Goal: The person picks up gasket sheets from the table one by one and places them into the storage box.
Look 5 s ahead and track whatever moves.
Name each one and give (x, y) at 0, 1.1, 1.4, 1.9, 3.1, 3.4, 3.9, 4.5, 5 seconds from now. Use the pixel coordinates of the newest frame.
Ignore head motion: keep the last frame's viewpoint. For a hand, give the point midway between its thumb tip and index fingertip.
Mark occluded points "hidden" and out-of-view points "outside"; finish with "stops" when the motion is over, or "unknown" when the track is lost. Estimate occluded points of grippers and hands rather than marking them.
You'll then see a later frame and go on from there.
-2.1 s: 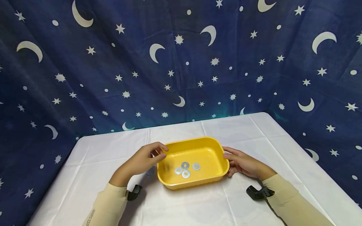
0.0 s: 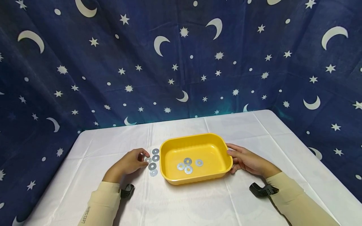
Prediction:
round metal washer gasket: (148, 161) (148, 159) (148, 158) (147, 153) (179, 155) (181, 157) stops
left hand: (149, 163) (148, 159) (148, 158) (148, 152) (180, 154) (182, 157) (184, 159) (183, 159) (186, 153)

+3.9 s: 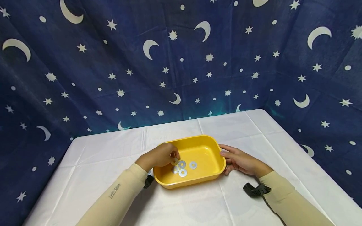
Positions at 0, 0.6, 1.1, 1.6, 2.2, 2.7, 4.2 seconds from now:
left hand: (177, 162) (177, 161) (179, 156) (168, 153) (154, 156) (148, 161) (146, 173)

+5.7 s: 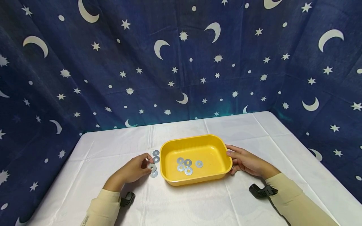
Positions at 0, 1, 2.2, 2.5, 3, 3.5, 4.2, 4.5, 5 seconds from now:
round metal washer gasket: (152, 168) (150, 156) (182, 146) (185, 149) (186, 155) (185, 157) stops
left hand: (152, 169) (150, 155) (183, 145) (186, 148) (187, 154) (187, 157) (187, 158) (186, 154) (174, 148)

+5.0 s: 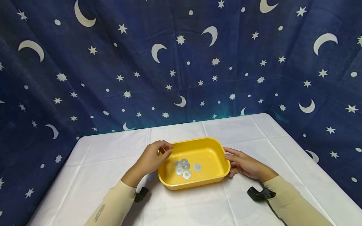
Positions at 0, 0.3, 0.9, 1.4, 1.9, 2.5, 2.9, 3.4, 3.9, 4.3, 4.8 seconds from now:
round metal washer gasket: (154, 156) (154, 156) (154, 156) (154, 156) (154, 157) (153, 159) (152, 160) (152, 159) (153, 154) (158, 147) (170, 144)
left hand: (173, 151) (162, 146) (153, 151) (155, 157) (155, 158) (154, 161) (154, 161) (153, 159) (155, 153) (159, 147) (172, 145)

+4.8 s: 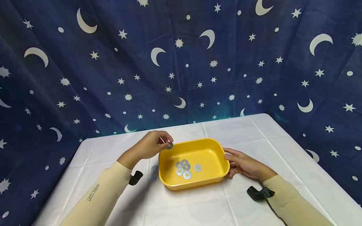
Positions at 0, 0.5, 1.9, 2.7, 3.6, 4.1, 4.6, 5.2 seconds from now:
round metal washer gasket: (170, 145) (183, 150) (195, 175) stops
left hand: (172, 145) (185, 151) (195, 174) (176, 160) (153, 159) (154, 167) (154, 170) (153, 174)

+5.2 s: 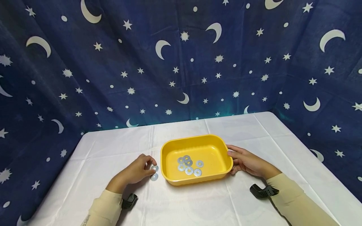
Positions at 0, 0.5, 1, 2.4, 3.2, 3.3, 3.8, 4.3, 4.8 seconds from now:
round metal washer gasket: (154, 168) (154, 169) (154, 169) (151, 166) (158, 152) (160, 151) (177, 147) (188, 144) (197, 146)
left hand: (155, 170) (155, 170) (156, 171) (153, 166) (159, 153) (162, 151) (179, 147) (190, 145) (200, 147)

